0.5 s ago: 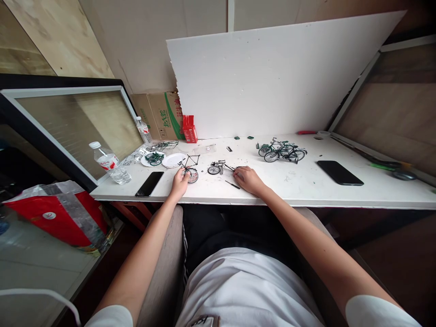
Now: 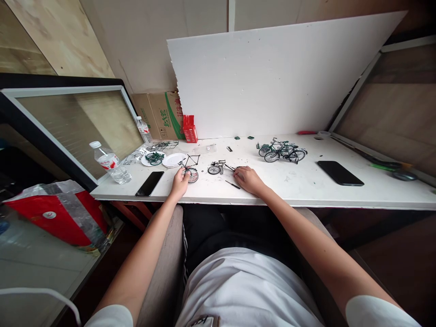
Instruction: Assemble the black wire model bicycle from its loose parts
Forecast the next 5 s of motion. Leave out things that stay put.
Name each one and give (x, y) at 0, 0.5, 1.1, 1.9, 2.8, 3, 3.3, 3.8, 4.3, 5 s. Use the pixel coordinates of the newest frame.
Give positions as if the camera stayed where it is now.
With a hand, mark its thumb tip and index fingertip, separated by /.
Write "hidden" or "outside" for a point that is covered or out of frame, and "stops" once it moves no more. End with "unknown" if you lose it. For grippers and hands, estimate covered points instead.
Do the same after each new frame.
right hand: (236, 176)/(233, 177) (237, 176)/(233, 172) (235, 175)/(233, 176) (236, 176)/(233, 176) (235, 159)/(236, 162) (235, 162)/(236, 163) (236, 161)/(234, 161) (237, 162)/(235, 164) (236, 162)/(234, 165) (236, 154)/(240, 160)

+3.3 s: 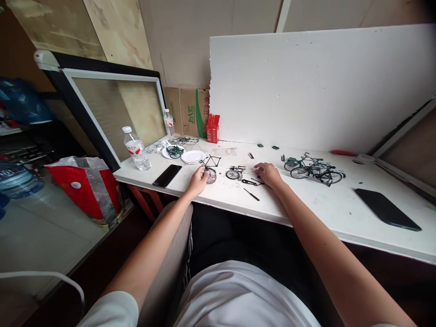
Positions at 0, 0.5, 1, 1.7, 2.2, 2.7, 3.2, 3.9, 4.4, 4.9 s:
black model bicycle frame with wheel: (210, 168) (210, 169) (210, 168) (208, 168) (212, 167) (213, 169) (221, 167) (227, 174) stops
left hand: (209, 171)/(207, 168) (210, 172)/(208, 168) (209, 172)/(208, 169) (209, 171)/(207, 169) (211, 172)/(209, 168) (213, 173)/(212, 169) (220, 173)/(220, 169) (228, 181)/(228, 178) stops
right hand: (257, 170)/(255, 169) (258, 171)/(255, 173) (257, 171)/(254, 173) (260, 162)/(262, 170) (257, 165)/(263, 170) (261, 168)/(258, 170) (252, 166)/(250, 170) (238, 177)/(235, 177) stops

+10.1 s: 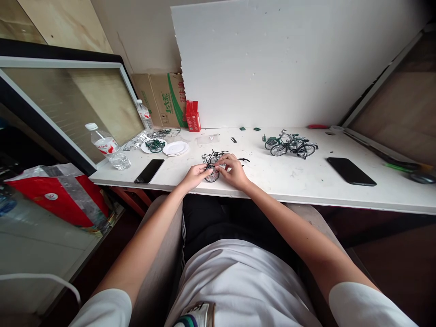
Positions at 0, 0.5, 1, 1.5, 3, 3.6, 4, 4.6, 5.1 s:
black model bicycle frame with wheel: (213, 165) (212, 166) (212, 166) (211, 165) (188, 156) stops
left hand: (214, 170)/(215, 167) (213, 170)/(212, 165) (213, 169)/(213, 167) (214, 174)/(213, 166) (192, 160)/(188, 159) (194, 160)/(191, 159) stops
right hand: (216, 167)/(215, 167) (221, 167)/(215, 171) (219, 169)/(213, 172) (219, 168)/(213, 171) (232, 163)/(230, 164) (219, 171)/(218, 163) (222, 169)/(220, 168) (220, 169)/(223, 155) (220, 170)/(220, 154)

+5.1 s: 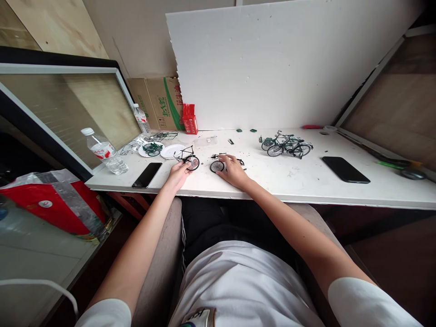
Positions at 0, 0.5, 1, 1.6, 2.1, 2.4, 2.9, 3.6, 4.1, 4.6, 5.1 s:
black model bicycle frame with wheel: (189, 159) (189, 159) (189, 159) (190, 159) (190, 159) (191, 160) (190, 160) (203, 162) (203, 159) stops
left hand: (192, 162)/(190, 161) (192, 163)/(189, 161) (192, 163)/(190, 160) (194, 163)/(192, 160) (195, 163)/(192, 161) (195, 163)/(192, 161) (195, 164)/(193, 161) (209, 168)/(205, 163) (213, 166)/(209, 162) (212, 166)/(206, 161) (213, 167)/(208, 157)
right hand: (218, 172)/(217, 156) (219, 171)/(219, 157) (221, 171)/(219, 155) (221, 171)/(218, 158) (223, 169)/(218, 164) (221, 169)/(219, 167) (220, 171)/(220, 173) (217, 166)/(217, 169) (212, 166)/(213, 169) stops

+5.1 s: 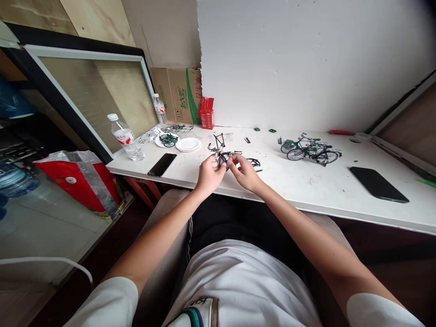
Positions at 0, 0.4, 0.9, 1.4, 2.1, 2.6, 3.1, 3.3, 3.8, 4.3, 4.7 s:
black model bicycle frame with wheel: (220, 152) (220, 154) (218, 155) (219, 154) (220, 162) stops
left hand: (230, 164)/(225, 154) (231, 163)/(224, 154) (229, 163)/(224, 156) (229, 164)/(224, 157) (230, 168)/(227, 166) stops
right hand: (228, 160)/(229, 165) (231, 161)/(230, 165) (228, 162)/(229, 165) (228, 161)/(230, 165) (231, 167)/(231, 168) (231, 164)/(231, 171) (228, 169)/(225, 166) stops

